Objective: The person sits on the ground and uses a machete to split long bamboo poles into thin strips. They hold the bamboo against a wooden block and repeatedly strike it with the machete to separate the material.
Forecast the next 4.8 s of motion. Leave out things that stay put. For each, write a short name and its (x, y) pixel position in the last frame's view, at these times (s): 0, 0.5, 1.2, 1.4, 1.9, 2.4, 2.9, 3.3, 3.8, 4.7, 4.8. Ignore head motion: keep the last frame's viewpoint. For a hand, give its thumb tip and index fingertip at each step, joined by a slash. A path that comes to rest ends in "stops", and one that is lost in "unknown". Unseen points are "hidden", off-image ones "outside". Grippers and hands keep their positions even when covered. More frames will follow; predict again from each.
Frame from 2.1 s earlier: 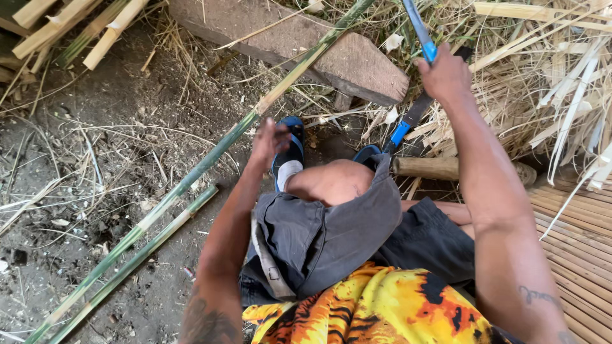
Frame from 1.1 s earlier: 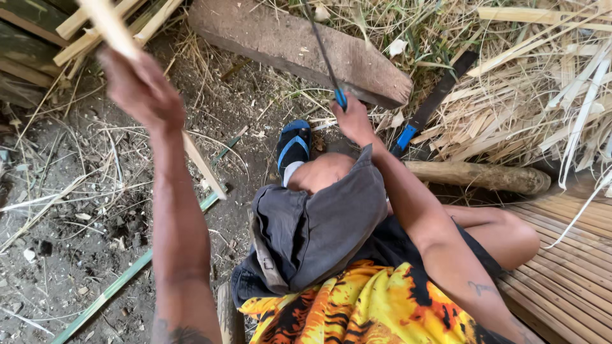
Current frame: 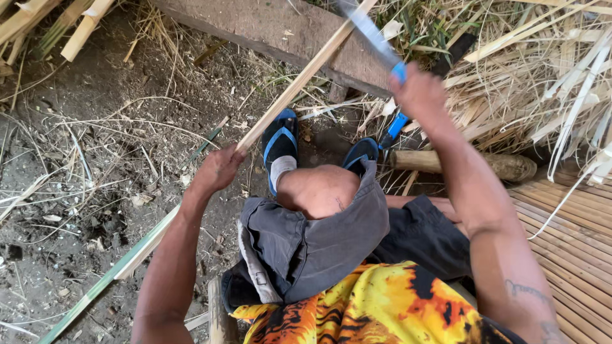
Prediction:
machete with blue handle: (377, 42) (443, 11) (308, 96) (324, 78) (413, 21) (290, 113) (286, 121) (360, 46) (389, 47) (384, 35) (399, 20)
long green-backed bamboo strip: (253, 136) (239, 143) (260, 114) (251, 122) (230, 138) (267, 113) (260, 119) (243, 124) (238, 129) (236, 139) (236, 134)
left hand: (243, 150)/(239, 163) (220, 167)/(215, 177) (248, 128)/(241, 130) (237, 137)/(230, 141) (187, 188)/(180, 190) (266, 116)/(258, 115) (253, 130)/(243, 132) (224, 148)/(213, 154) (237, 139)/(242, 135) (216, 170)/(212, 169) (215, 169)/(214, 168)
right hand: (389, 75)/(409, 80) (441, 41)/(455, 53) (346, 125)/(361, 118) (356, 117)/(360, 110) (419, 58)/(435, 67) (331, 139)/(348, 130) (329, 148)/(345, 138) (391, 81)/(408, 82) (400, 91)/(415, 92) (393, 64)/(407, 77) (405, 54)/(425, 61)

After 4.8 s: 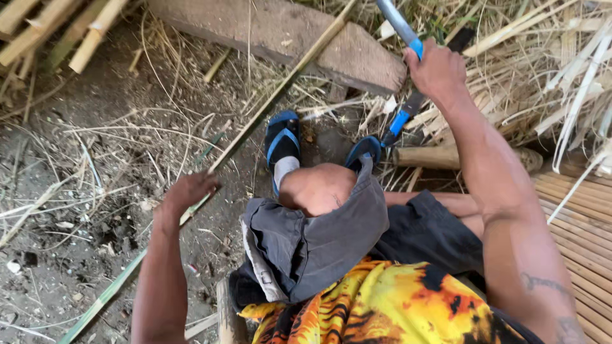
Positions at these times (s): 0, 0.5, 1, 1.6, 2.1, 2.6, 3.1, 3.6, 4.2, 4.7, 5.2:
machete with blue handle: (398, 21) (363, 47) (409, 18) (350, 66) (330, 78) (433, 21) (475, 23) (422, 54) (348, 65) (429, 26) (437, 36)
long green-backed bamboo strip: (239, 140) (266, 116) (235, 155) (231, 150) (221, 160) (222, 160) (232, 161) (236, 159) (281, 123) (245, 165) (249, 161)
left hand: (220, 176)/(219, 175) (305, 70)/(301, 76) (231, 161)/(235, 146) (233, 154)/(223, 159) (224, 162)/(219, 164) (223, 166)/(216, 163) (236, 162)/(227, 175) (230, 167)/(230, 161) (310, 100)/(305, 89) (249, 162)/(248, 174) (246, 156)/(243, 181)
right hand: (405, 55)/(426, 61) (374, 79)/(386, 80) (412, 55)/(426, 59) (373, 97)/(392, 95) (364, 115)/(384, 101) (435, 52)/(455, 57) (454, 66)/(450, 74) (424, 85)/(434, 94) (367, 105)/(380, 112) (428, 55)/(436, 68) (438, 70)/(456, 78)

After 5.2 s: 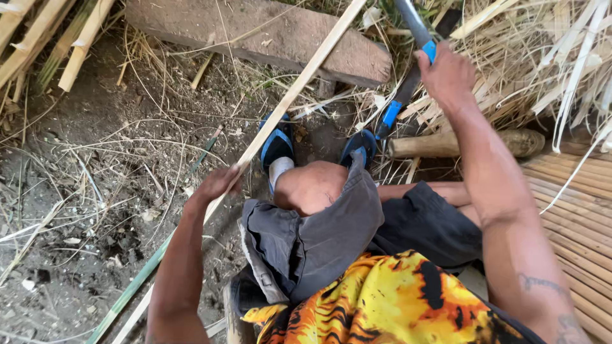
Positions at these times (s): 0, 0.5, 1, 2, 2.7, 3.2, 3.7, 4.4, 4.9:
machete with blue handle: (413, 21) (323, 90) (416, 11) outside (394, 16) (355, 48) (453, 5) (360, 34) (291, 115)
long green-backed bamboo strip: (241, 167) (253, 144) (250, 159) (231, 164) (224, 171) (225, 177) (222, 175) (216, 175) (237, 169)
left hand: (237, 163)/(238, 188) (285, 104)/(281, 120) (257, 155)/(261, 160) (246, 155)/(242, 147) (258, 147)/(241, 140) (246, 156)/(236, 156) (254, 154)/(232, 138) (229, 164)/(226, 155) (267, 122)/(265, 121)
right hand: (417, 56)/(437, 62) (361, 104)/(382, 94) (426, 43)/(448, 46) (447, 12)/(451, 26) (397, 54)/(431, 37) (372, 83)/(388, 83) (453, 38)/(456, 49) (377, 76)/(399, 62) (329, 127)/(347, 116)

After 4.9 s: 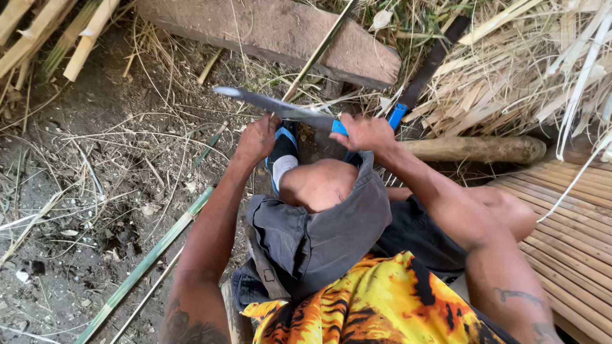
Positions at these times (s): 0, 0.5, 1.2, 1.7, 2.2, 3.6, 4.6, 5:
machete with blue handle: (299, 114) (402, 23) (337, 84) (416, 29) (354, 59) (366, 61) (347, 93) (306, 68)
long green-backed bamboo strip: (244, 162) (228, 178) (218, 182) (180, 234) (129, 285) (127, 292) stops
bunch of thin bamboo shavings: (182, 134) (182, 134) (182, 134) (182, 134) (182, 134) (169, 143) outside outside
left hand: (275, 119)/(273, 118) (228, 172)/(228, 177) (271, 119)/(267, 116) (214, 197)/(210, 186) (199, 216)/(200, 212) (161, 156)/(160, 154) outside (251, 40)/(251, 21)
right hand: (337, 127)/(355, 118) (414, 56)/(436, 57) (373, 110)/(393, 102) (415, 65)/(420, 79) (365, 94)/(364, 109) (366, 101)/(360, 117) (341, 109)/(343, 119) (327, 121)/(332, 122)

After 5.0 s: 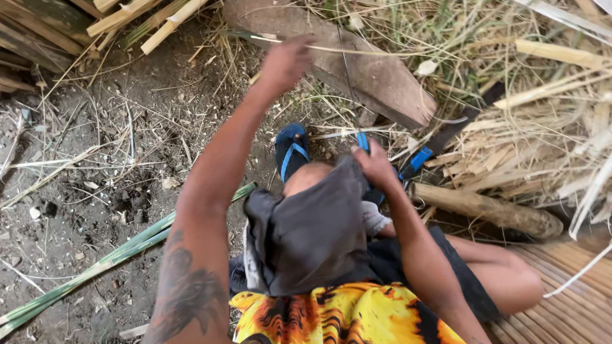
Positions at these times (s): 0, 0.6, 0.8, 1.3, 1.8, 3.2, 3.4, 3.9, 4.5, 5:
machete with blue handle: (350, 96) (358, 33) (353, 44) (363, 80) (439, 129) (359, 107) (354, 109) (322, 135) (380, 95) (369, 99)
long pale bamboo slat: (174, 23) (174, 23) (193, 24) outside (362, 68) (329, 115) (329, 110) (323, 119) (289, 143) (271, 160)
left hand: (309, 59)/(314, 43) (182, 24)/outside (174, 39)/(162, 6) outside (326, 111)/(329, 96) (298, 155)/(281, 146) (294, 156)/(281, 150) (269, 170)/(261, 167) (332, 130)/(321, 122) (300, 158)/(301, 150)
right hand: (356, 148)/(360, 150) (344, 82)/(334, 87) (339, 88)/(330, 95) (361, 125)/(354, 130) (417, 164)/(420, 162) (382, 142)/(399, 133) (375, 141)/(391, 139) (386, 136)/(403, 132) (394, 132)/(408, 136) (382, 140)/(400, 137)

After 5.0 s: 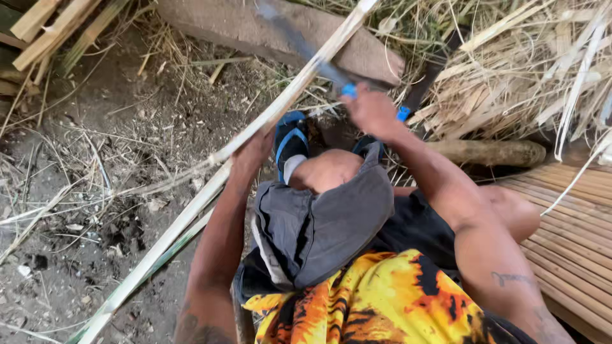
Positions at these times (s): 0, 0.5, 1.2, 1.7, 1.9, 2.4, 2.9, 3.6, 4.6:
machete with blue handle: (320, 64) (333, 45) (402, 32) (315, 99) (373, 36) (399, 33) (357, 62) (382, 47) (429, 69)
long pale bamboo slat: (244, 153) (232, 160) (232, 172) (244, 152) (230, 151) (241, 154) (245, 158) (239, 163) (253, 147)
left hand: (270, 143)/(269, 134) (245, 161)/(237, 162) (237, 178)/(222, 166) (269, 128)/(263, 123) (236, 162)/(229, 167) (247, 171)/(230, 162) (254, 159)/(243, 155) (227, 187)/(217, 185) (261, 91)/(255, 76)
right hand: (344, 104)/(362, 96) (354, 104)/(373, 96) (409, 62)/(424, 67) (358, 113)/(374, 104) (386, 69)/(398, 77) (408, 64)/(422, 67) (404, 62)/(417, 70) (417, 82)/(435, 82) (421, 113)/(404, 125)

